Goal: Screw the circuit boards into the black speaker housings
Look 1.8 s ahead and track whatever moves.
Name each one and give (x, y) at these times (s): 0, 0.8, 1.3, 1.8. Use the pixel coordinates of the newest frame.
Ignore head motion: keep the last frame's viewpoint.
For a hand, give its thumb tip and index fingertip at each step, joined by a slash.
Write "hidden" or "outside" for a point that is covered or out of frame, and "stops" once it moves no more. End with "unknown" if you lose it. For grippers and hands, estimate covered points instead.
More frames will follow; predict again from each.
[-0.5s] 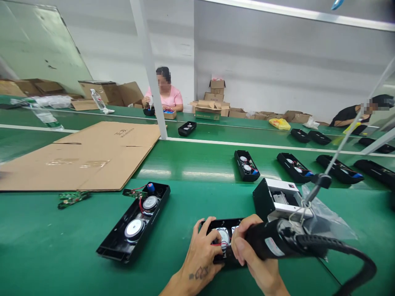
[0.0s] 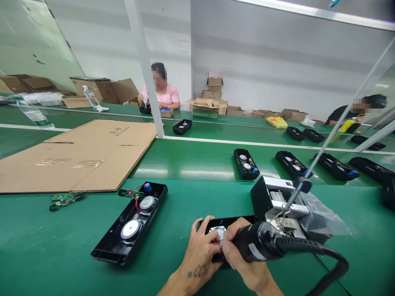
black electric screwdriver: (256, 243) (365, 224) (332, 227) (321, 251)
black speaker housing: (227, 238) (219, 234) (216, 234) (218, 237)
left hand: (220, 255)/(225, 251) (206, 246)/(208, 242) (230, 252)/(227, 242) (227, 246)/(227, 245)
right hand: (224, 242)/(229, 243) (324, 205)/(335, 210) (305, 213)/(306, 215) (287, 237)/(286, 238)

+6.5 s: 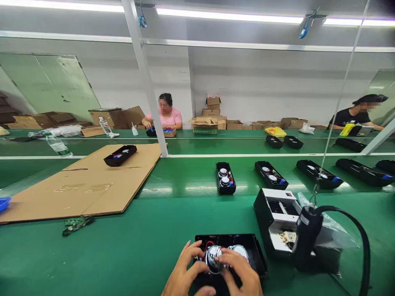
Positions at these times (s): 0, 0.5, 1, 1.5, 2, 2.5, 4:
black electric screwdriver: (307, 236) (307, 236) (307, 236) (307, 236) (307, 236) (307, 236) (326, 249)
black speaker housing: (228, 258) (229, 261) (231, 262) (232, 257) (224, 247) (225, 245) (231, 264)
small green circuit board: (213, 259) hidden hidden hidden hidden hidden (239, 274)
left hand: (209, 288)/(206, 274) (211, 289)/(211, 267) (214, 290)/(216, 269) (218, 280)/(218, 270) (117, 294)/(128, 277) (124, 234)/(127, 236) (219, 287)/(212, 281)

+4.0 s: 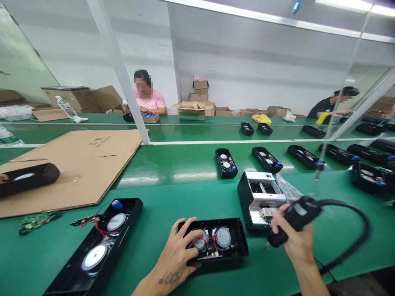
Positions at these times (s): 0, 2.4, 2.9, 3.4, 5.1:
black electric screwdriver: (295, 220) hidden (317, 205) (325, 211) (233, 233)
left hand: (201, 261)/(195, 257) (208, 261)/(203, 254) (206, 256)/(202, 253) (204, 253)/(201, 253) (211, 256)/(211, 251)

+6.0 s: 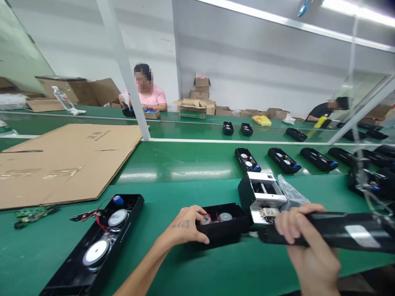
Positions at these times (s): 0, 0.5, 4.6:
black electric screwdriver: (327, 231) (312, 212) (301, 213)
black speaker housing: (219, 225) (214, 219) (72, 142)
black speaker housing: (99, 245) (99, 245) (209, 234)
small green circuit board: (83, 216) (83, 216) (203, 228)
left hand: (208, 246)/(201, 235) (207, 227)/(199, 222) (201, 233)/(197, 237)
right hand: (290, 215)/(295, 214) (293, 212)/(311, 209) (207, 237)/(205, 229)

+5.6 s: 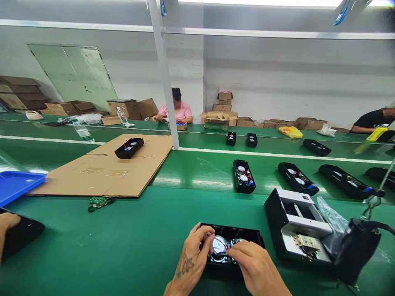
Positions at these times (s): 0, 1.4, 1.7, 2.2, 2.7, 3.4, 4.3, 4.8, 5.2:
black electric screwdriver: (356, 251) (356, 251) (356, 251) (356, 251) (356, 251) (371, 274) (335, 242) (316, 269) (282, 254)
black speaker housing: (230, 249) (231, 241) (230, 238) (233, 241) (229, 245) (233, 251) (243, 257) (242, 258) (239, 260)
small green circuit board: (220, 257) hidden hidden hidden hidden (260, 267) (260, 267) hidden hidden
left hand: (212, 235)/(216, 238) (219, 252)/(213, 241) (221, 252)/(213, 239) (221, 254)/(214, 239) (216, 268)/(214, 258) (213, 265)/(218, 265) (227, 276)/(229, 272) (232, 283)/(232, 277) (236, 283)/(240, 275)
right hand: (237, 254)/(225, 258) (228, 248)/(223, 242) (225, 253)/(222, 242) (225, 250)/(221, 243) (244, 252)/(236, 233) (342, 250)/(348, 253) (309, 231)/(312, 231) (279, 260)/(277, 255) (248, 249)/(252, 248)

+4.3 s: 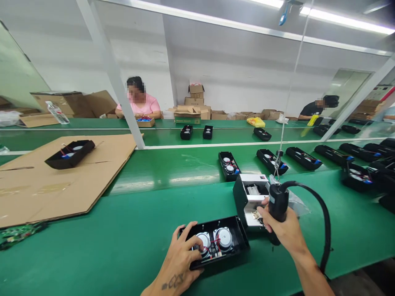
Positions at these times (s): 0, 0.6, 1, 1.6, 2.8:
black electric screwdriver: (278, 210) (255, 238) (233, 233) (224, 249) (294, 227)
black speaker housing: (213, 243) (212, 244) (209, 247) (212, 241) (204, 243)
left hand: (199, 265)/(199, 262) (203, 270)/(203, 264) (207, 269)/(209, 261) (204, 262)/(212, 253) (213, 262)/(206, 261)
right hand: (260, 205)/(264, 205) (226, 240)/(227, 236) (204, 238)/(210, 235) (189, 254)/(198, 254) (272, 221)/(275, 220)

